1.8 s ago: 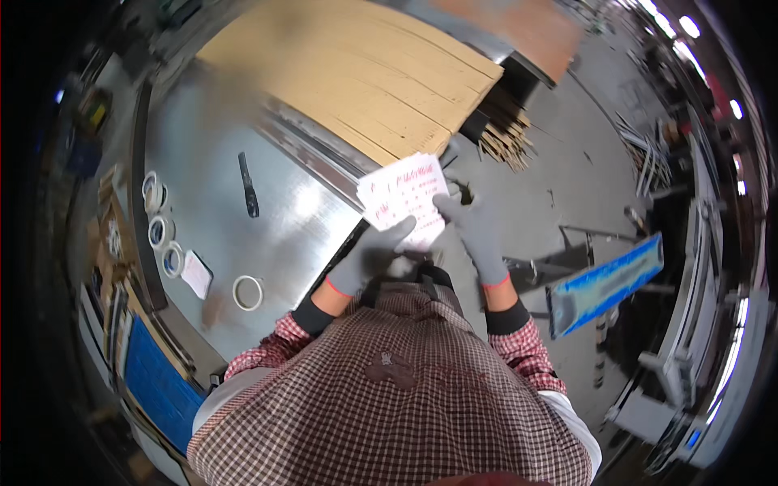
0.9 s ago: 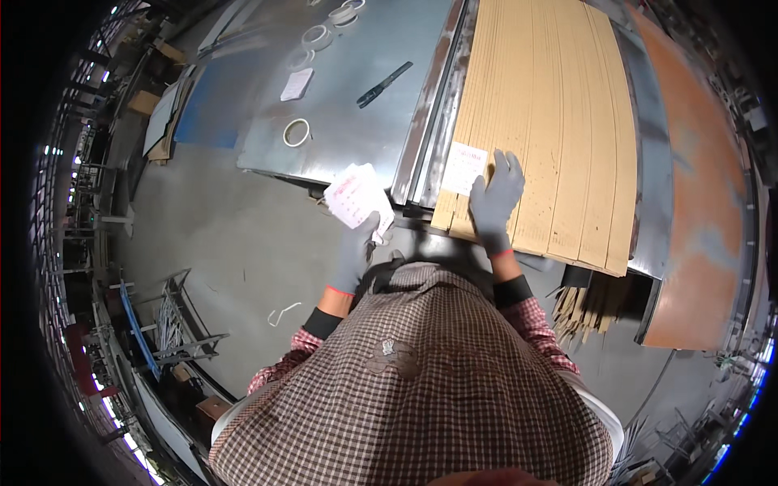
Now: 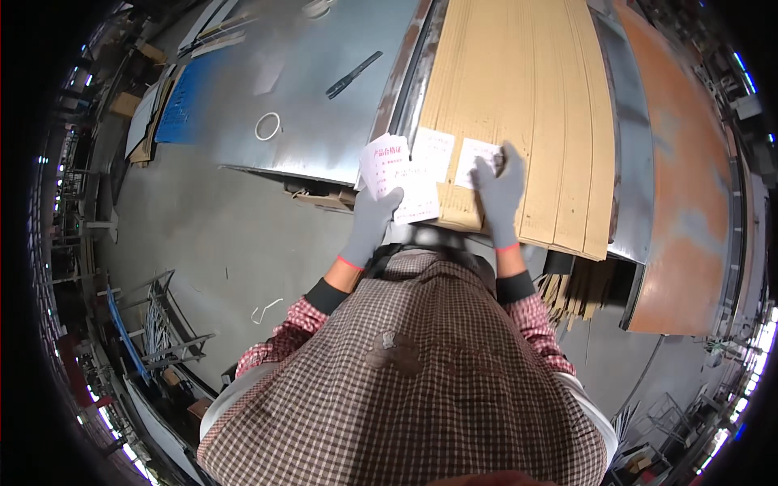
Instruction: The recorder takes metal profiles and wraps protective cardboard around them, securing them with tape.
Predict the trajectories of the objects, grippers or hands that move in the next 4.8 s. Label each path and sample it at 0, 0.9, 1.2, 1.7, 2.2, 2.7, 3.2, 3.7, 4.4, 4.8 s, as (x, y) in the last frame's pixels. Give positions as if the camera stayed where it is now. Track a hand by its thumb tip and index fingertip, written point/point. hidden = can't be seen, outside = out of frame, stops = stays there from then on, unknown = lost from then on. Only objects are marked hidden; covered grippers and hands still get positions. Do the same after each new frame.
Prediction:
stack of paper labels: (391, 170) (489, 178) (501, 179) (521, 177) (505, 163) (285, 223) (266, 78) (291, 67) stops
worn blue metal stand: (126, 338) (126, 338) (126, 338) (126, 338) (126, 338) (126, 338) (126, 338) (431, 459) (424, 382) (395, 370)
left hand: (395, 188)/(395, 178) (481, 195)/(480, 193) (502, 197)/(497, 190) (521, 202)/(518, 194) (505, 177)/(506, 177) (294, 224)/(296, 218) (261, 96)/(251, 97) (346, 176)/(355, 155) (377, 241)/(369, 237) (366, 282)/(380, 271)
right hand: (477, 160)/(495, 141) (516, 194)/(515, 166) (544, 186)/(560, 167) (581, 181)/(594, 166) (604, 186)/(607, 168) (604, 159)/(588, 156) (623, 254)/(625, 256) (398, 440)/(401, 425) (407, 422)/(417, 408) (396, 415)/(407, 401)

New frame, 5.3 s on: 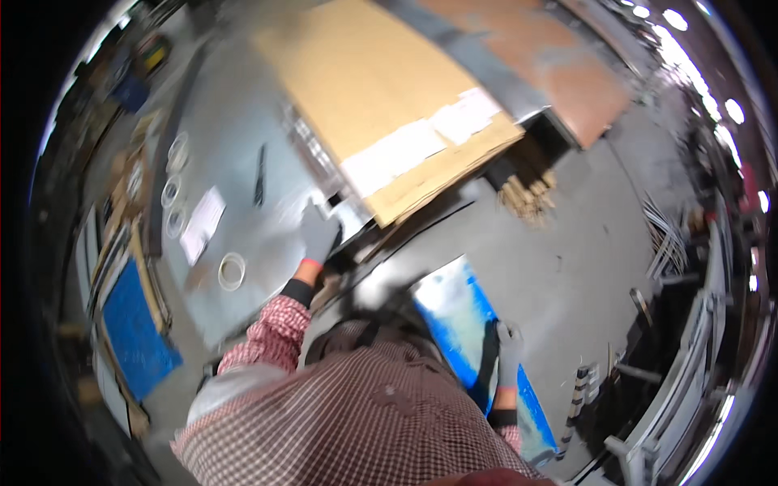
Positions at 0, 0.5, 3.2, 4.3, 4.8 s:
worn blue metal stand: (480, 352) (475, 254) (496, 310) (489, 317) (489, 313)
rusty square metal tube: (310, 156) (233, 154) (494, 66) stops
bundle of long cardboard strips: (319, 109) (319, 109) (319, 109) (343, 145) (353, 141)
left hand: (331, 212)/(313, 199) (259, 272)/(254, 259) (342, 209)/(352, 201) (379, 195)/(388, 206) (395, 193)/(380, 192)
right hand: (500, 324)/(497, 325) (356, 207)/(336, 224) (489, 293)/(487, 299) (508, 314)/(506, 313) (421, 199)/(412, 192)

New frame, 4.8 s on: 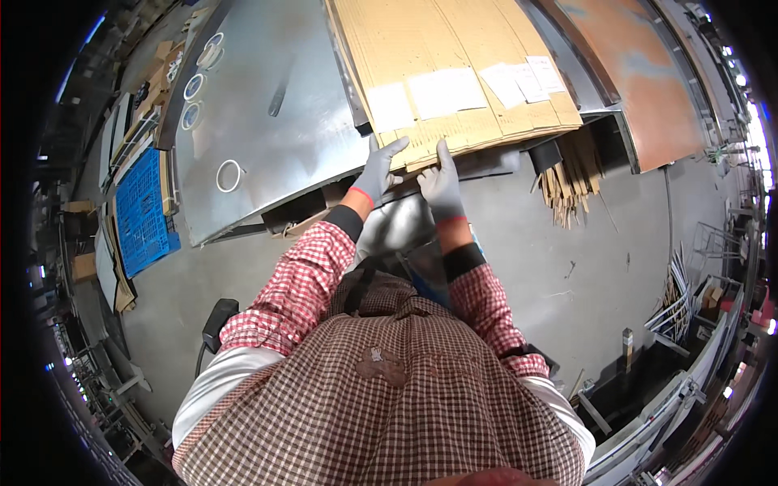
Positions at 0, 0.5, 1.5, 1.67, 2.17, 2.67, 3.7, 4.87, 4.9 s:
white paper label with red print: (389, 107) (389, 107) (428, 222) (433, 224) (436, 230) (456, 222) (391, 223) stops
rusty square metal tube: (346, 70) (346, 70) (346, 70) (346, 70) (346, 70) (319, 60) (334, 107) stops
bundle of long cardboard strips: (374, 70) (358, 72) (390, 136) (394, 136) (386, 116) (406, 114) (365, 163) (412, 164) (414, 165)
roll of white tape: (229, 176) (229, 176) (229, 176) (229, 176) (229, 176) (229, 176) (387, 261) (464, 232) (454, 231)
left hand: (406, 137)/(393, 131) (391, 138)/(390, 131) (450, 270)/(442, 261) (449, 266)/(428, 241) (453, 269)/(412, 247) (459, 265)/(429, 252) (366, 276)/(377, 249) (458, 235)/(451, 226) (456, 236)/(449, 225)
right hand: (435, 151)/(429, 140) (437, 141)/(416, 135) (467, 264)/(459, 264) (457, 231)/(464, 229) (386, 152)/(387, 124) (338, 139)/(342, 135) (386, 285)/(371, 266) (454, 243)/(452, 221) (453, 245)/(449, 224)

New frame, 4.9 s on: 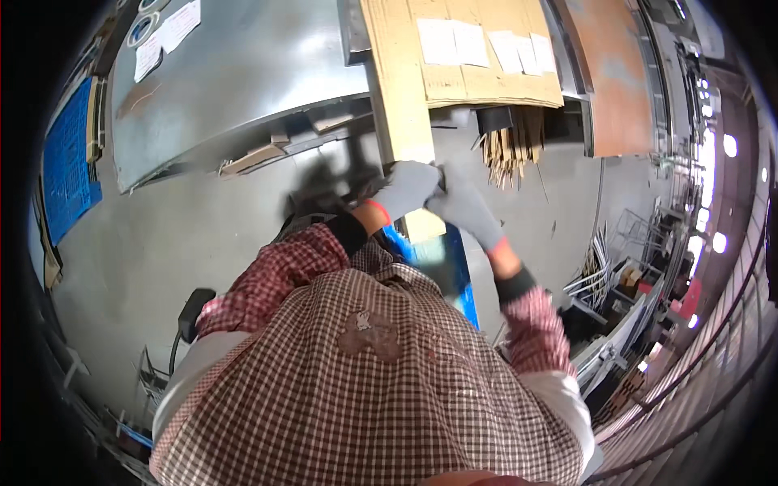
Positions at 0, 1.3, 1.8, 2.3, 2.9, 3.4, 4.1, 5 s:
bundle of long cardboard strips: (404, 109) (408, 117) (404, 138) (405, 122) (406, 132) (408, 142) (415, 127) (411, 130)
roll of white tape: (438, 185) (482, 153) (480, 162) (363, 180) (444, 162) (461, 204) (414, 191) (455, 152)
left hand: (437, 190)/(429, 178) (413, 145)/(399, 95) (350, 189)/(352, 164) (362, 183)/(367, 170) (432, 187)/(432, 164) (424, 224)/(416, 201) (385, 203)/(386, 172) (437, 165)/(436, 156)
right hand: (442, 199)/(440, 178) (472, 165)/(463, 156) (468, 171)/(461, 161) (391, 196)/(432, 158) (443, 171)/(437, 166) (446, 213)/(451, 213) (428, 203)/(411, 186) (423, 172)/(437, 152)

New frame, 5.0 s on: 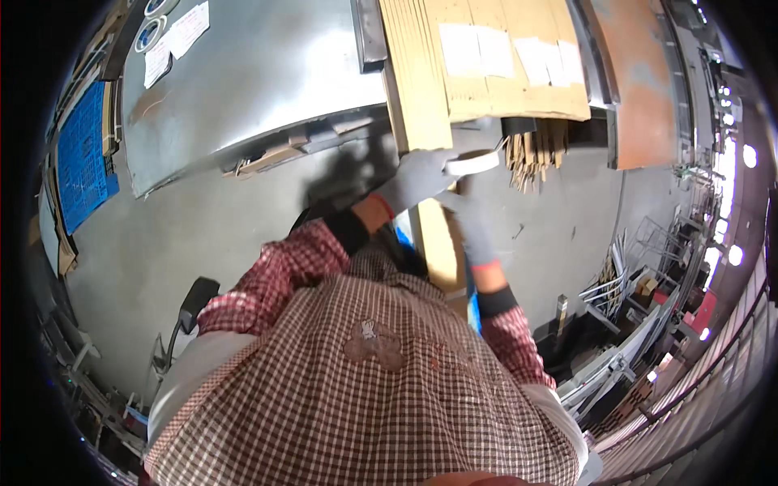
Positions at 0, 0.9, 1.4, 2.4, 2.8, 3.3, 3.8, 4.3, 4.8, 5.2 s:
bundle of long cardboard strips: (424, 140) (430, 207) (435, 223) (439, 228) (434, 220) (434, 220) (435, 237) (424, 207) (441, 249) (437, 236)
roll of white tape: (472, 162) (470, 182) (473, 144) (469, 174) (491, 164) (495, 172) (487, 179) (480, 185) (473, 191) (456, 166)
left hand: (452, 175)/(452, 164) (437, 225)/(431, 214) (422, 199)/(400, 181) (434, 217)/(430, 192) (410, 220)/(391, 172) (378, 221)/(375, 188) (403, 205)/(404, 200) (383, 198)/(392, 192) (454, 200)/(454, 186) (456, 190)/(453, 184)
right hand: (436, 186)/(452, 163) (458, 182)/(463, 179) (461, 161)/(458, 160) (458, 195)/(454, 190) (479, 190)/(462, 175) (477, 187)/(465, 174) (420, 178)/(412, 178) (408, 204)/(428, 167) (469, 205)/(483, 173) (455, 173)/(452, 171)

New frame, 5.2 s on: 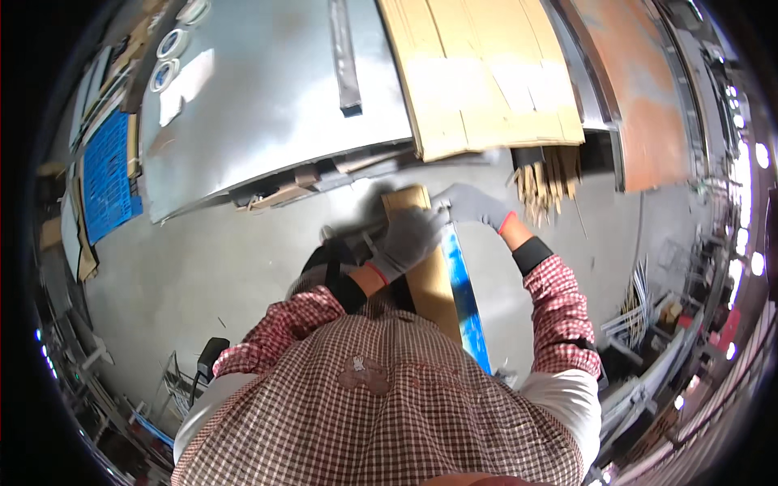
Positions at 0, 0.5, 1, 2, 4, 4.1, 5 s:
white paper label with red print: hidden hidden hidden hidden (353, 60) (378, 62) (380, 51)
rusty square metal tube: (344, 58) (356, 2) (390, 44) stops
bundle of long cardboard strips: (428, 273) (431, 285) (431, 285) (440, 388) (335, 12) (367, 15) (379, 39)
roll of white tape: (447, 204) (496, 241) (511, 325) hidden (388, 206) (424, 212) (507, 101)
left hand: (445, 228)/(442, 222) (365, 93)/(358, 80) (441, 171)/(452, 144) (376, 387)/(401, 371) (354, 20)/(350, 27) (365, 18)/(362, 28) (440, 130)/(446, 130)
right hand: (449, 211)/(447, 209) (486, 234)/(484, 236) (509, 329)/(506, 315) (353, 368)/(374, 358) (397, 208)/(398, 195) (419, 210)/(423, 199) (477, 109)/(476, 103)

